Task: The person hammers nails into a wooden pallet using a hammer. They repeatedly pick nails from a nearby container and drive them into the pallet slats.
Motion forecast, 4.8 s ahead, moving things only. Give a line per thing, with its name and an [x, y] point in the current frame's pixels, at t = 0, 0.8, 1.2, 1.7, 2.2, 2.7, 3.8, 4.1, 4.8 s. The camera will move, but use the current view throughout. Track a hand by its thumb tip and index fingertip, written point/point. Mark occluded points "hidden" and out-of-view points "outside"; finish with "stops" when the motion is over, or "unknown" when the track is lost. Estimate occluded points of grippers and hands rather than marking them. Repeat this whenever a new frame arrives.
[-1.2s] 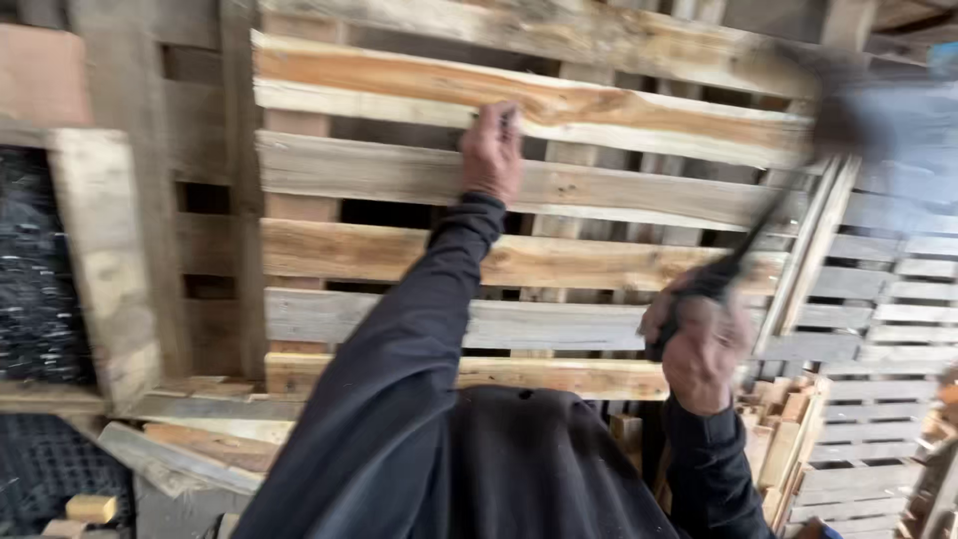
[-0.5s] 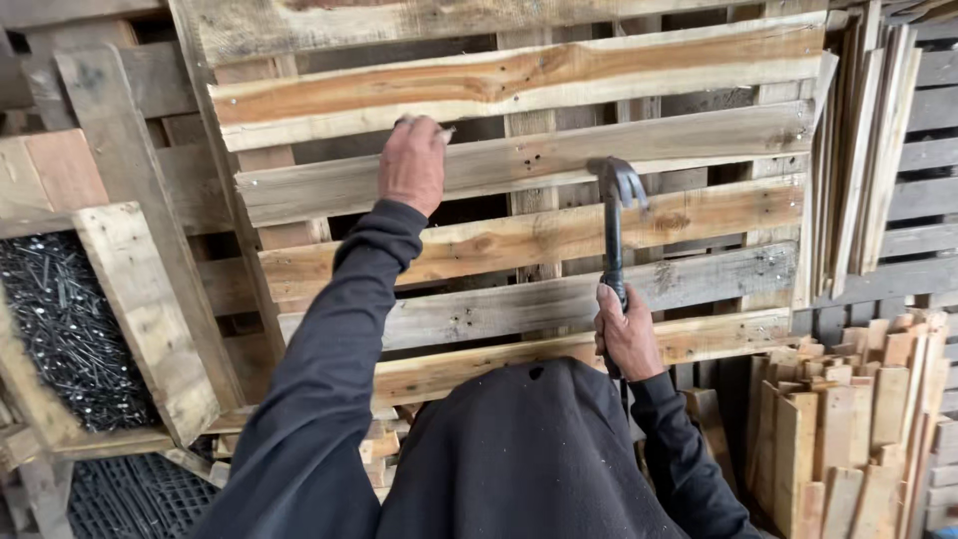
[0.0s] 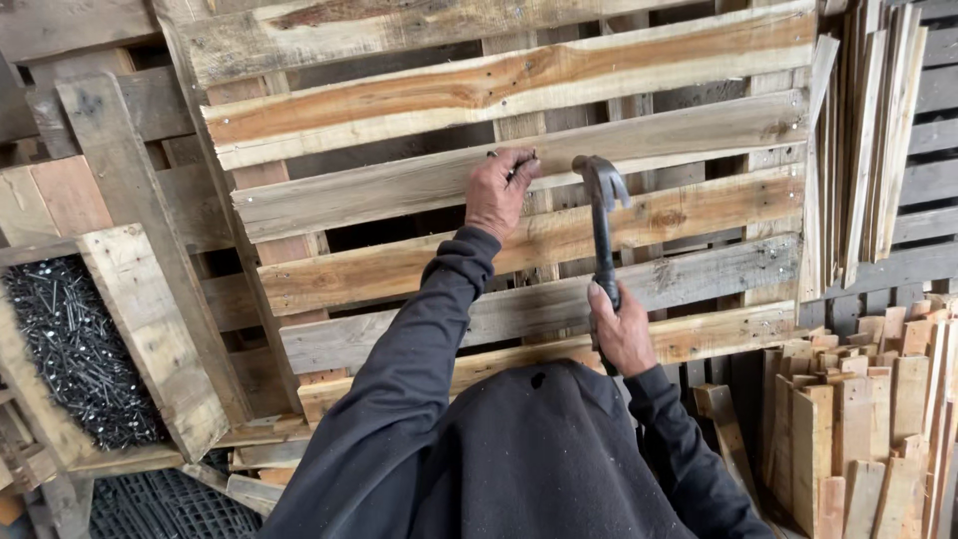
claw hammer with black handle: [603, 247] [866, 361] [957, 305] [908, 337] [828, 334] [599, 161] [761, 364] [608, 290] hidden
small bunch of dark nails: [516, 163] [472, 116] [474, 137] [468, 120] [454, 137] [491, 240] [514, 215] [476, 188] [479, 190]
left hand: [540, 165]/[535, 157] [482, 110]/[487, 114] [481, 115]/[473, 113] [468, 106]/[475, 102] [428, 121]/[451, 138] [491, 201]/[494, 209] [532, 208]/[531, 185] [478, 175]/[480, 178] [489, 178]/[480, 158]
right hand: [593, 289]/[593, 301] [730, 362]/[685, 303] [879, 324]/[794, 265] [751, 310]/[717, 277] [703, 327]/[677, 297] [610, 216]/[605, 239] [734, 454]/[695, 376] [632, 328]/[620, 331] outside/[909, 374]

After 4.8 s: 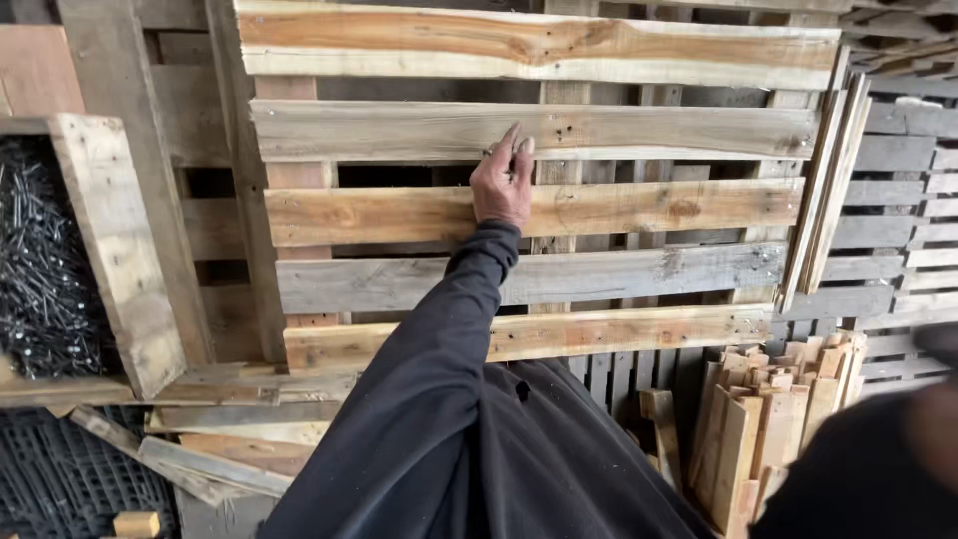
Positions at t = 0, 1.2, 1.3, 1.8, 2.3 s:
claw hammer with black handle: hidden [595, 288] [601, 281] [695, 279] [779, 336]
small bunch of dark nails: [509, 159] [523, 199] [523, 204] [517, 198] [485, 163]
left hand: [522, 147]/[515, 127] [543, 202]/[541, 190] [544, 205]/[543, 196] [541, 189]/[541, 173] [499, 150]/[490, 150]
right hand: outside/[905, 366] [581, 325]/[578, 344] [587, 335]/[581, 350] [662, 350]/[641, 349] [737, 360]/[726, 341]

